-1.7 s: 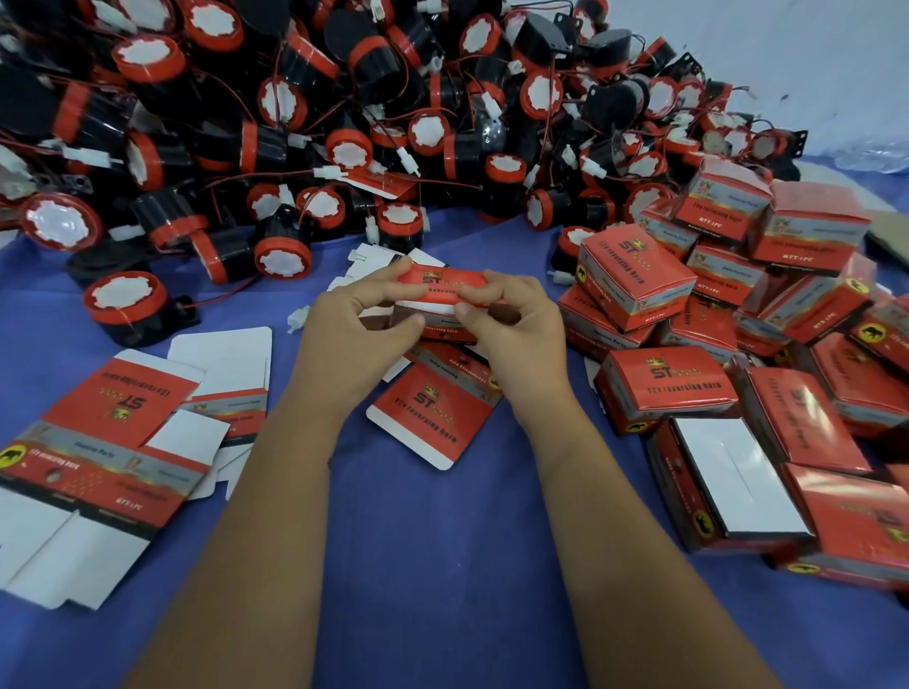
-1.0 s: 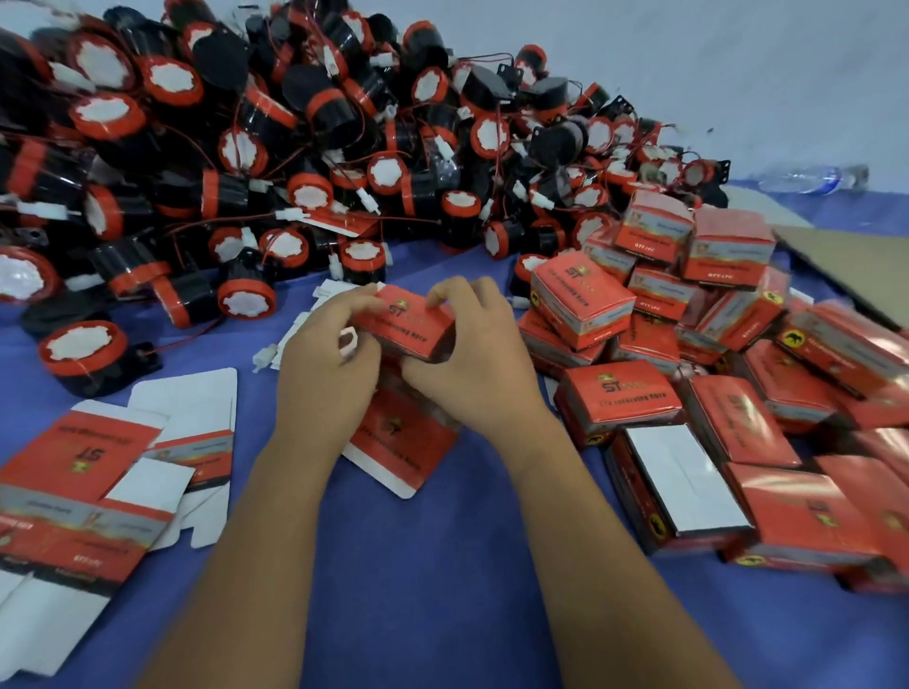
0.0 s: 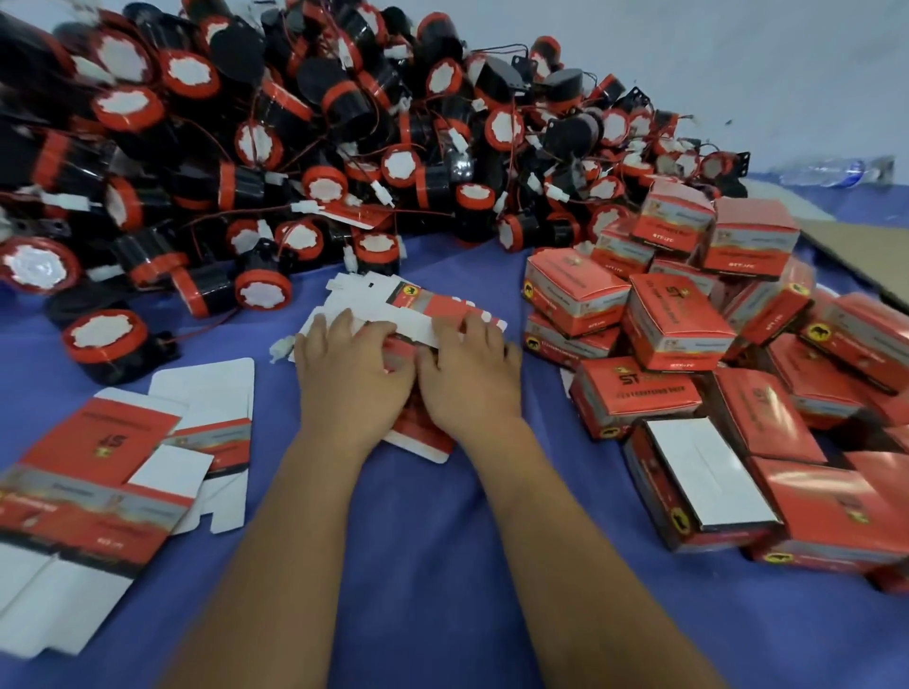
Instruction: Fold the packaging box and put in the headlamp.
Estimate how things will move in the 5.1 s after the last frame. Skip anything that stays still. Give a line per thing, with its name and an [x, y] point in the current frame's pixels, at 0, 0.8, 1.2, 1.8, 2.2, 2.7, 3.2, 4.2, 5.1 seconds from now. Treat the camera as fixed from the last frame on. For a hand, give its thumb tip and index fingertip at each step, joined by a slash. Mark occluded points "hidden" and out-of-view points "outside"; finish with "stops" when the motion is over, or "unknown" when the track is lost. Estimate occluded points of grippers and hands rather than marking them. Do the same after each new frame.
red packaging box: [405, 355] [457, 242] [384, 292] [458, 335] [421, 303] [444, 325] [444, 339] [431, 322] [280, 285]
left hand: [398, 351]/[391, 323] [352, 277]/[280, 235] [312, 294]/[331, 261] [472, 385]/[458, 282] [421, 290]/[404, 252] [403, 284]/[427, 251] [410, 313]/[436, 302] [420, 292]/[425, 283] [249, 290]/[219, 309]
right hand: [425, 346]/[441, 319] [494, 287]/[485, 262] [419, 341]/[414, 311] [522, 311]/[508, 302] [465, 300]/[470, 267] [443, 320]/[449, 286] [461, 323]/[448, 297] [455, 321]/[451, 304] [354, 260]/[379, 239]

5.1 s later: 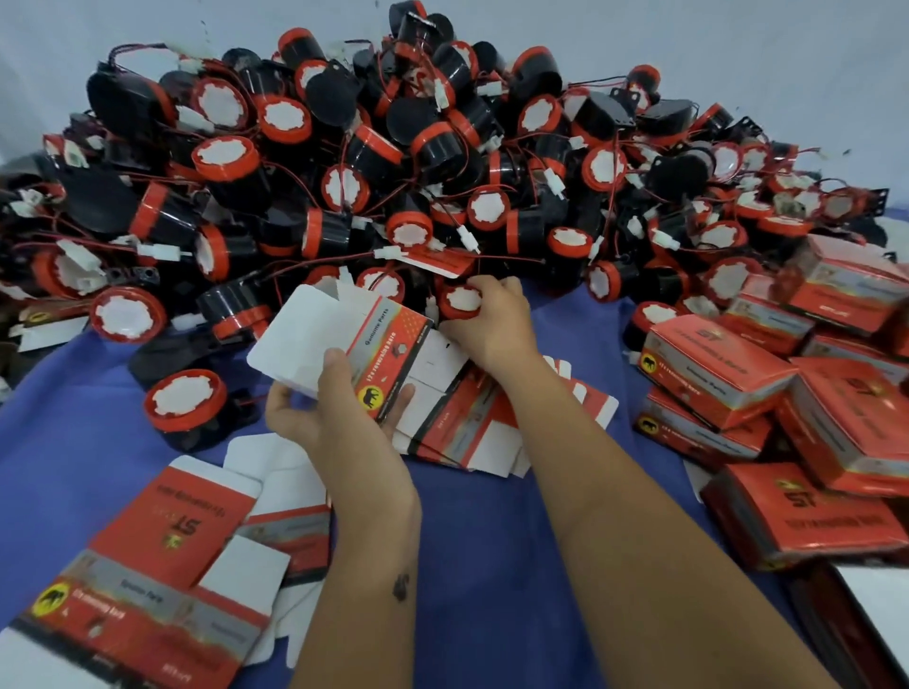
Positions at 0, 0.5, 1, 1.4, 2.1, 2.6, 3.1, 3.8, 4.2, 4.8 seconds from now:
red packaging box: [366, 348] [424, 363] [488, 379] [481, 383] [494, 394] [518, 428] [522, 427] [527, 444] [526, 435] [537, 432]
black and red headlamp: [460, 300] [500, 281] [575, 246] [480, 369] [466, 380] [476, 400] [488, 396] hidden hidden hidden

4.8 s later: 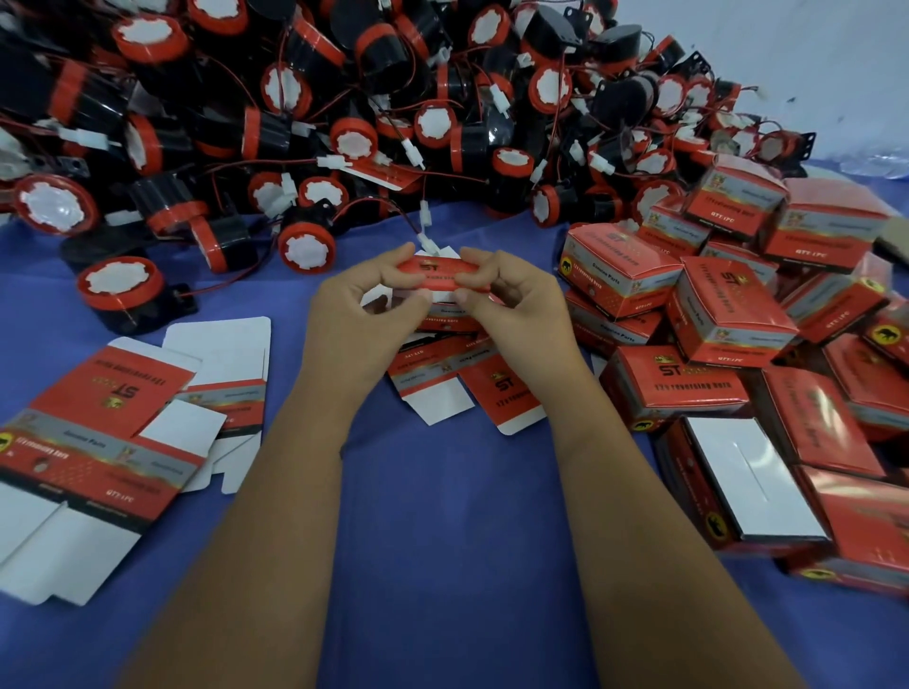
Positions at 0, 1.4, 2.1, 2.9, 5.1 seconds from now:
red packaging box: [440, 293] [533, 223] stops
red packaging box: [457, 372] [400, 306] [421, 300] [400, 239] [433, 291]
left hand: [424, 295]/[430, 282] [332, 267]/[307, 212] [361, 257]/[315, 201] [358, 225]/[344, 222] [404, 263]/[425, 251]
right hand: [458, 295]/[455, 293] [448, 295]/[462, 274] [481, 256]/[494, 242] [455, 242]/[470, 259] unknown

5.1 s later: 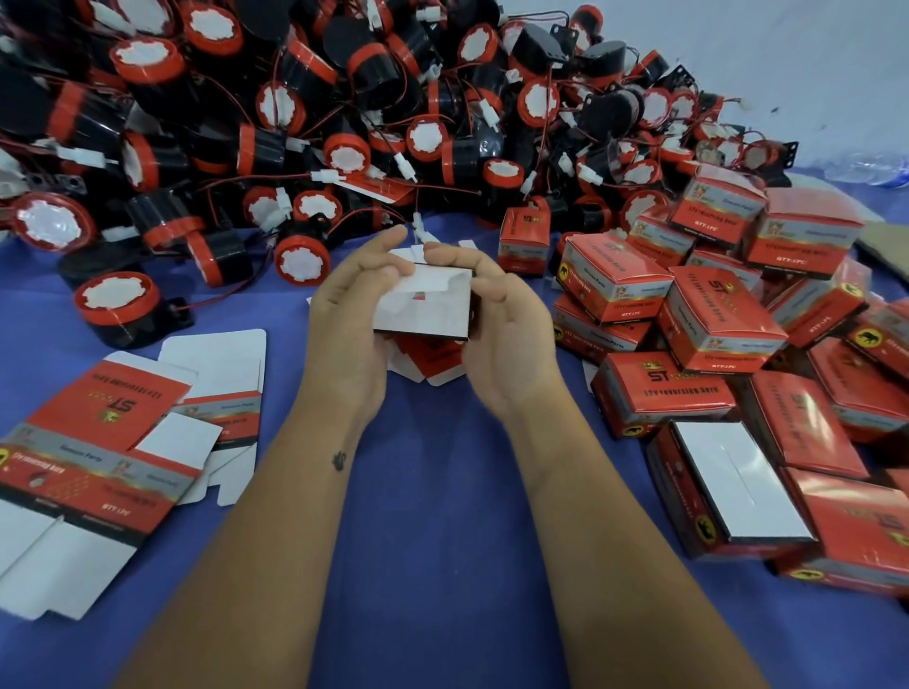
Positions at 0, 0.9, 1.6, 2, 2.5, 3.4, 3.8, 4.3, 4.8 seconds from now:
red packaging box: [423, 303] [389, 266] [236, 244] [383, 267] [414, 279] [410, 294] [391, 286] [423, 300] [418, 294]
black and red headlamp: [301, 257] [301, 257] [319, 221] [423, 238] [411, 294] [391, 301] [366, 293] [399, 298] [398, 298]
left hand: [397, 274]/[416, 263] [365, 254]/[363, 245] [262, 252]/[220, 263] [420, 297]/[378, 257] [423, 326]/[401, 275] [414, 297]/[389, 253] [388, 286]/[354, 238] [415, 290]/[408, 252] [418, 289]/[386, 256]

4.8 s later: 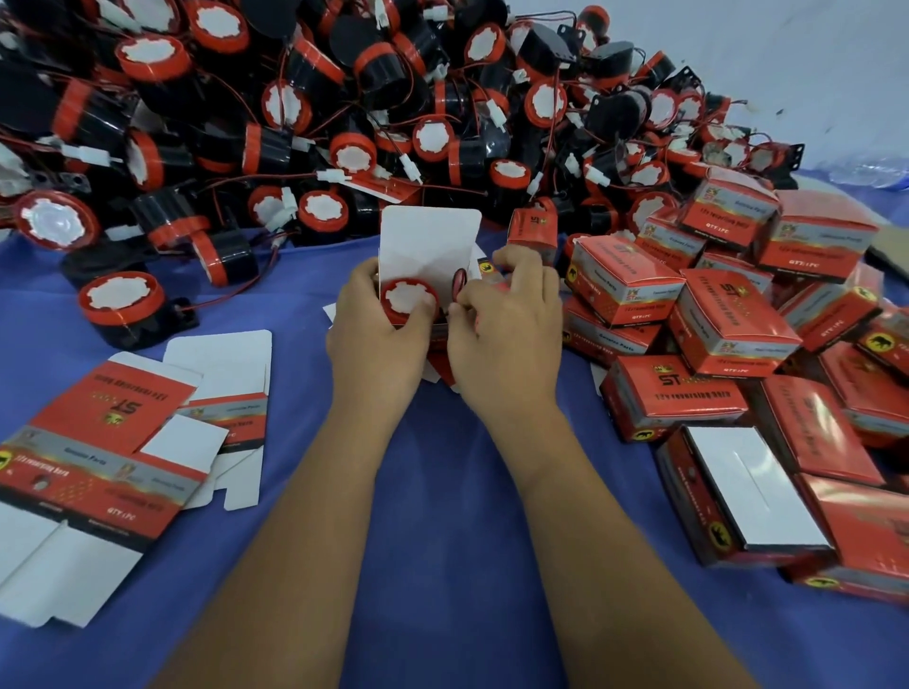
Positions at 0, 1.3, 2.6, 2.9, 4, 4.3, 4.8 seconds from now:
red packaging box: [426, 296] [426, 316] [439, 316] [436, 314] [446, 308] [441, 308] [451, 303]
left hand: [426, 290]/[393, 257] [390, 300]/[401, 268] [416, 302]/[417, 273] [401, 300]/[409, 272] [419, 304]/[423, 277] [430, 323]/[437, 279] [435, 333]/[459, 315]
right hand: [462, 308]/[465, 312] [474, 314]/[453, 286] [459, 301]/[456, 277] [470, 297]/[461, 278] [482, 289]/[481, 297] [477, 305]/[481, 309] [497, 329]/[476, 321]

